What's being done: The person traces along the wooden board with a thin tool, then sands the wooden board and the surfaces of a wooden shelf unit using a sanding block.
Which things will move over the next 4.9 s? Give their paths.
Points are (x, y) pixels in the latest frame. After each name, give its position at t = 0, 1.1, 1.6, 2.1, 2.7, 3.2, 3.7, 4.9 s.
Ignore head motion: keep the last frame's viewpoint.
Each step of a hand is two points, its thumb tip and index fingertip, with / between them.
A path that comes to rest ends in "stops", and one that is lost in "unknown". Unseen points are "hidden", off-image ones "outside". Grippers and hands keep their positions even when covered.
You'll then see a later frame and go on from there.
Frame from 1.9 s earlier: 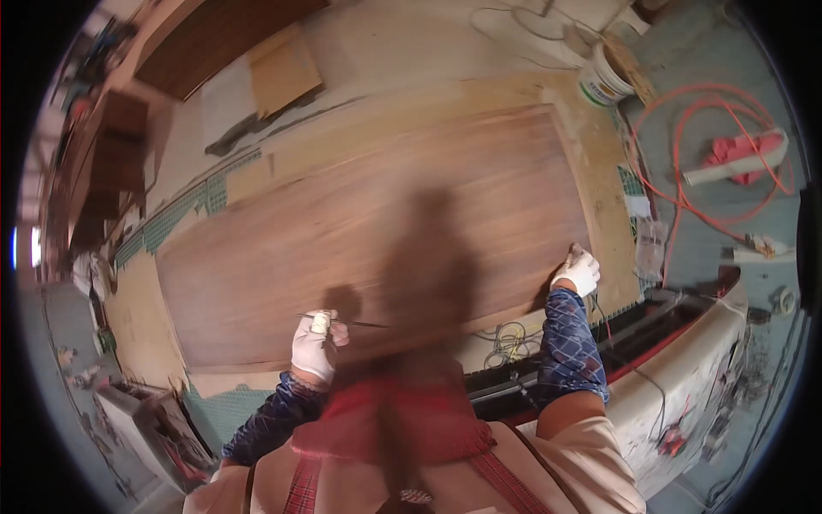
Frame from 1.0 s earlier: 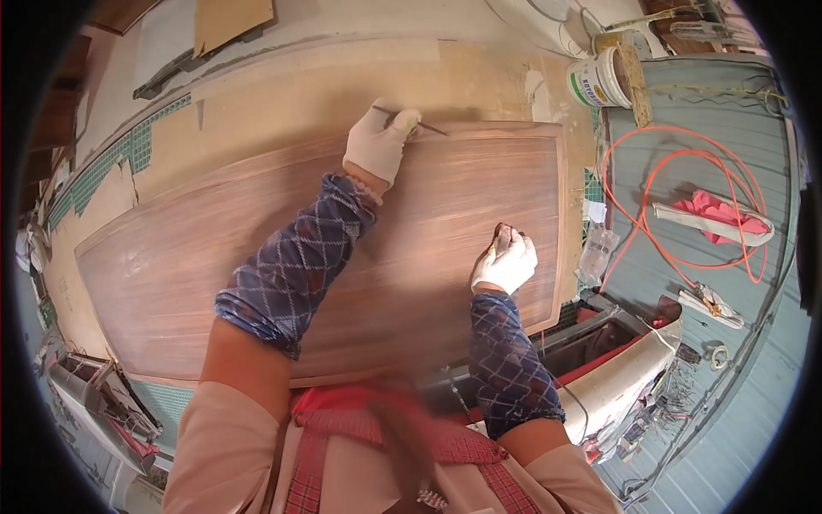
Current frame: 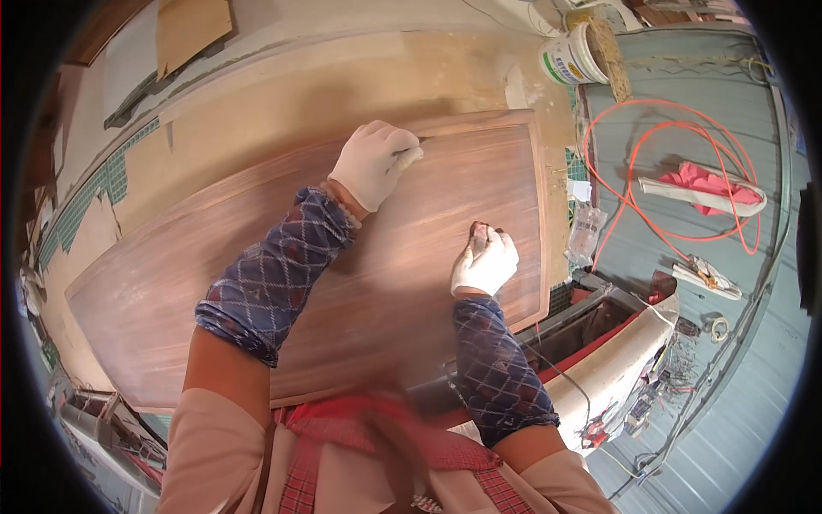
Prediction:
thin dark tool: (411, 145) (275, 172) (134, 353) (184, 396) hidden hidden hidden hidden
brown stained rag: (479, 233) (485, 230) (494, 163) (280, 402) (507, 430) (598, 406) (633, 393) (647, 383)
grey-blue sanding block: hidden hidden hidden hidden hidden (687, 410) (687, 410) (656, 396)
left hand: (415, 153)/(412, 148) (275, 173)/(273, 171) (128, 358)/(130, 355) (183, 417)/(180, 399) outside (700, 505)/(723, 469) (690, 478)/(700, 443) (589, 436)/(592, 396)
right hand: (484, 229)/(480, 231) (488, 227)/(486, 230) (486, 161)/(489, 167) (274, 408)/(270, 400) (514, 436)/(507, 429) (599, 399)/(600, 388) (642, 399)/(644, 390) (633, 383)/(632, 377)

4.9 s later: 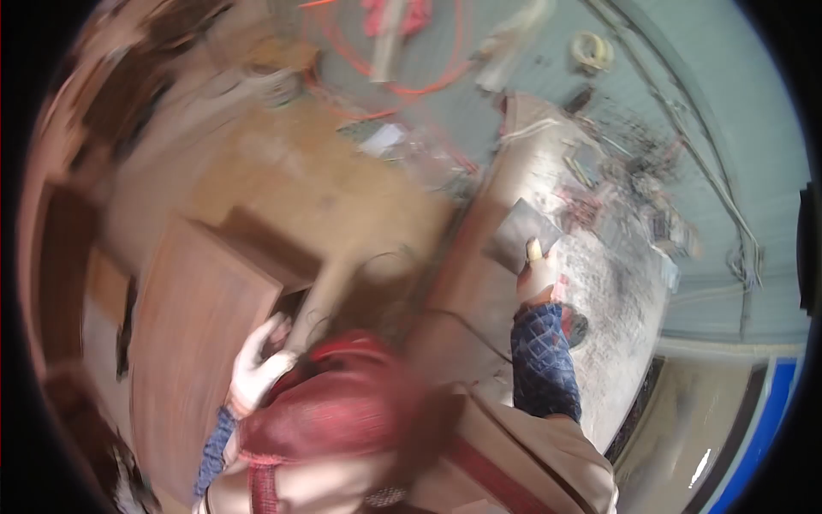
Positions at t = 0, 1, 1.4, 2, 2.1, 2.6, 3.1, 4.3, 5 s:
grey-blue sanding block: (524, 234) (127, 270) (116, 261) (123, 254) (124, 271) (192, 303) (216, 344) (243, 294) (210, 392)
left hand: (289, 358)/(277, 317) (176, 270)/(174, 265) (174, 273)/(168, 267) (185, 267)/(178, 257) (170, 296)/(167, 290) (252, 343)/(245, 321) (256, 369)/(250, 353) (310, 305)/(309, 280) (266, 362)/(264, 356)
right hand: (529, 243)/(533, 236) (265, 250)/(272, 222) (269, 252)/(274, 223) (270, 256)/(274, 227) (265, 253)/(270, 224) (265, 248)/(270, 224) (352, 330)/(357, 308) (365, 343)/(371, 323) (311, 282)/(300, 261)

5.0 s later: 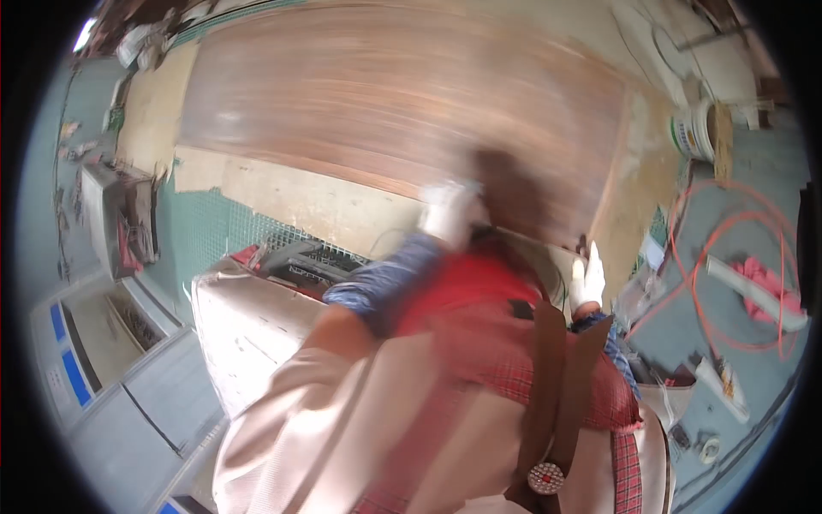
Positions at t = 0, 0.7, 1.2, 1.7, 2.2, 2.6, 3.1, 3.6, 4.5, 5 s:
grey-blue sanding block: (459, 204) (383, 188) (337, 165) (266, 154) (253, 148) (258, 147) (213, 140) (230, 147) (257, 30) (240, 33)
left hand: (466, 213)/(470, 207) (389, 196)/(390, 176) (341, 171)/(337, 164) (271, 159)/(267, 147) (263, 150)/(259, 141) (267, 156)/(262, 140) (220, 145)/(212, 135) (238, 154)/(230, 142) (263, 31)/(259, 21) (249, 33)/(246, 25)
right hand: (576, 259)/(594, 241) (569, 241)/(581, 219) (480, 126)/(490, 98) (439, 90)/(440, 62) (431, 92)/(434, 64) (365, 76)/(371, 48) (319, 54)/(314, 32) (321, 55)/(317, 31) (313, 63)/(312, 37) (312, 65)/(314, 38)

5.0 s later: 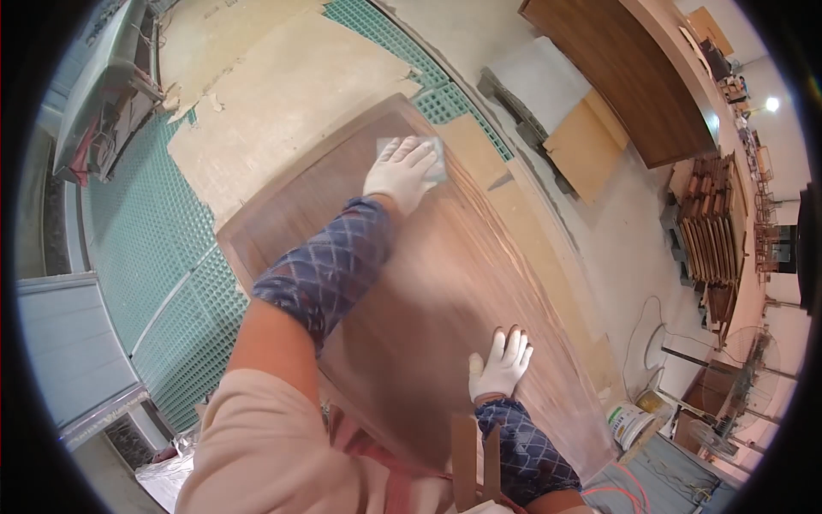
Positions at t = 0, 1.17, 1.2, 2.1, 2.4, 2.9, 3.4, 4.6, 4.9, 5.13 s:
grey-blue sanding block: (416, 158) (390, 147) (403, 156) (399, 326) (309, 228) (574, 396) (561, 342) (569, 366) (584, 393) (605, 439)
left hand: (428, 182)/(434, 157) (430, 181)/(430, 167) (420, 169)/(418, 151) (410, 330)/(408, 323) (324, 239)/(311, 217) (571, 408)/(581, 397) (558, 352)/(564, 341) (566, 375)/(570, 363) (581, 399)/(587, 391) (598, 444)/(609, 437)
right hand: (474, 355)/(502, 327) (473, 356)/(499, 329) (471, 355)/(497, 327) (472, 353)/(499, 330) (493, 390)/(515, 372) (531, 468)/(552, 463) stops

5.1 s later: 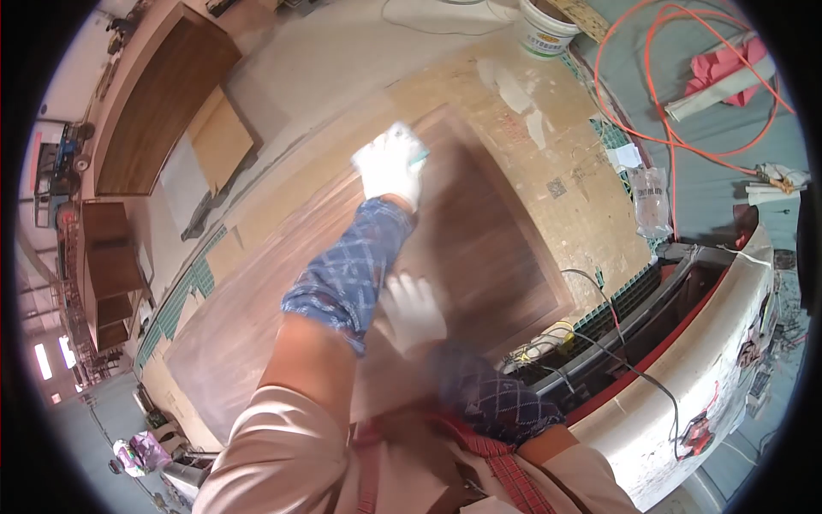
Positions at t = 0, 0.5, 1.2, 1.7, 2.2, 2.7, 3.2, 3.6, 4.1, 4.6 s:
grey-blue sanding block: (402, 148) (388, 167) (458, 139) (478, 271) (271, 276) (515, 277) (541, 307) (472, 190) (436, 359) (244, 420)
left hand: (412, 161)/(402, 137) (399, 183)/(406, 158) (475, 149)/(474, 135) (482, 288)/(494, 267) (284, 278)/(271, 268) (508, 288)/(517, 277) (548, 318)/(551, 312) (489, 193)/(479, 180) (453, 377)/(458, 366) (252, 425)/(241, 412)
right hand: (378, 323)/(381, 289) (377, 334)/(374, 298) (367, 334)/(364, 301) (441, 414)/(437, 399) (557, 300)/(563, 294) (516, 350)/(520, 328) (517, 375)/(530, 359) (524, 378)/(524, 368) (560, 344)/(575, 328) (271, 334)/(263, 309)

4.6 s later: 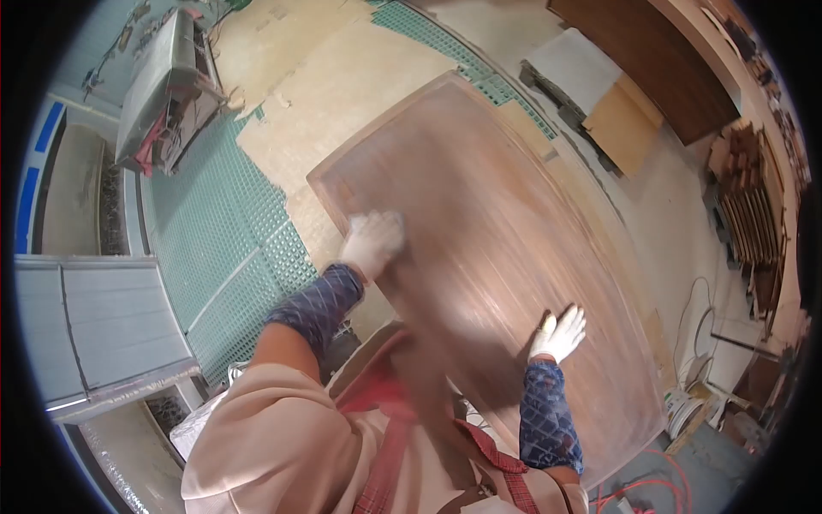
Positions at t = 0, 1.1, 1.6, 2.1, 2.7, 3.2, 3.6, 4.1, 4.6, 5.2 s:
grey-blue sanding block: (384, 233) (396, 129) (375, 145) (391, 134) (394, 123) (368, 145) (359, 154) (424, 103) (461, 118) (445, 101)
left hand: (383, 251)/(396, 227) (401, 143)/(410, 125) (377, 159)/(387, 139) (395, 145)/(404, 126) (392, 138)/(403, 118) (365, 157)/(381, 137) (355, 166)/(369, 146) (423, 112)/(432, 94) (465, 131)/(477, 116) (456, 111)/(459, 103)
right hand: (550, 315)/(575, 308) (538, 280)/(561, 261) (538, 277)/(562, 260) (530, 284)/(555, 264) stops

